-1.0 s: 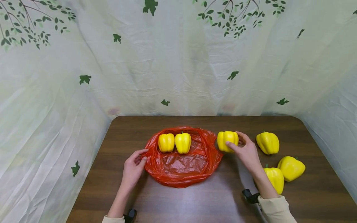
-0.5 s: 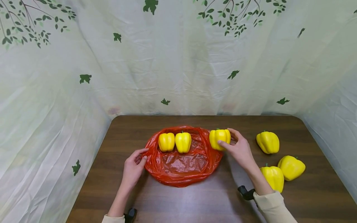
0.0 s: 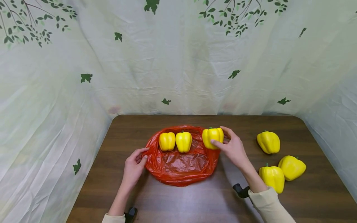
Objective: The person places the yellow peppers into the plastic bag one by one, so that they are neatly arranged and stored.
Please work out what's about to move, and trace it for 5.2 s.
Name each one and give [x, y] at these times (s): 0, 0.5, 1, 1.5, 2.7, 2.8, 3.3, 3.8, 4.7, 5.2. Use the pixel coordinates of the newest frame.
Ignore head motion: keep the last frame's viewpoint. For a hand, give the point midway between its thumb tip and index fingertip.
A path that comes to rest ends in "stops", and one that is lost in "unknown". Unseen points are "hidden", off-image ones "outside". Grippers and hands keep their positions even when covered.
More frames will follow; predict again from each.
yellow bell pepper: [213, 138] [209, 137] [202, 137] [200, 138] [199, 142] stops
right hand: [208, 133] [204, 132] [197, 132] [194, 133] [192, 138] [192, 138] [191, 138] [192, 138] [204, 140] [217, 147]

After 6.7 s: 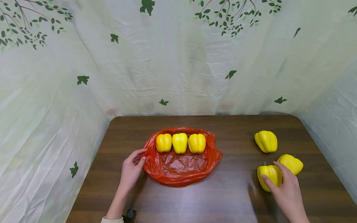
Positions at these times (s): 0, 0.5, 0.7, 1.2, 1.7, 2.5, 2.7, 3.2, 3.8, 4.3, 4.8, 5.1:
yellow bell pepper: [269, 178] [269, 177] [267, 176] [259, 172] [249, 166] [239, 160] [236, 158] [225, 155] [212, 154] [204, 155] [195, 155] [191, 155]
right hand: [260, 168] [262, 170] [260, 170] [252, 166] [243, 160] [233, 154] [229, 153] [217, 151] [204, 153] [196, 154] [187, 155] [182, 155]

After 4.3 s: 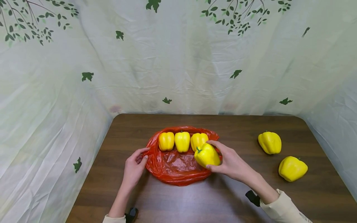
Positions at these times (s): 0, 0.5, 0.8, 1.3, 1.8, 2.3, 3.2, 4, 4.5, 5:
yellow bell pepper: [207, 155] [198, 154] [194, 155] [187, 155] [182, 156] [177, 158] [172, 161] [169, 161] stops
right hand: [199, 154] [189, 154] [185, 154] [178, 155] [172, 155] [167, 156] [162, 159] [159, 160] [159, 157] [160, 157]

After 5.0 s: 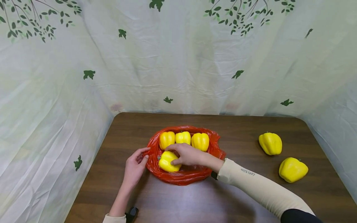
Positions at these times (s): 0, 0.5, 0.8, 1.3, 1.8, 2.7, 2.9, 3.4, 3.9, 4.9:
right hand: [160, 157] [160, 157] [160, 156] [160, 156] [160, 156] [172, 154] [176, 154] [193, 156] [213, 158] [254, 158]

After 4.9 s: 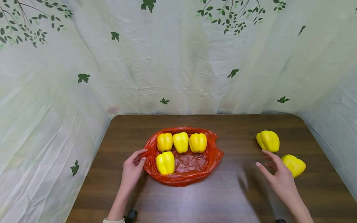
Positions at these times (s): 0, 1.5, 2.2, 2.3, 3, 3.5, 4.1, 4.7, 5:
yellow bell pepper: [293, 165] [293, 165] [290, 167] [290, 167] [278, 166] [263, 164] [249, 160] [239, 154] [233, 153]
right hand: [251, 157] [292, 161] [291, 161] [291, 162] [278, 162] [262, 158] [247, 153] [237, 149] [230, 147]

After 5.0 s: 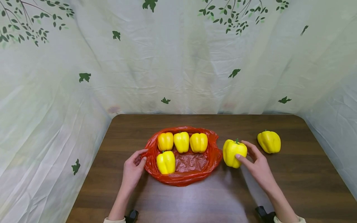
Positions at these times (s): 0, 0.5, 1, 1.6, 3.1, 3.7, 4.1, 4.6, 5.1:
yellow bell pepper: [234, 154] [223, 154] [214, 154] [204, 157] [186, 161] [183, 164] stops
right hand: [231, 148] [219, 148] [210, 149] [198, 152] [181, 156] [178, 158] [178, 157] [177, 157] [181, 156]

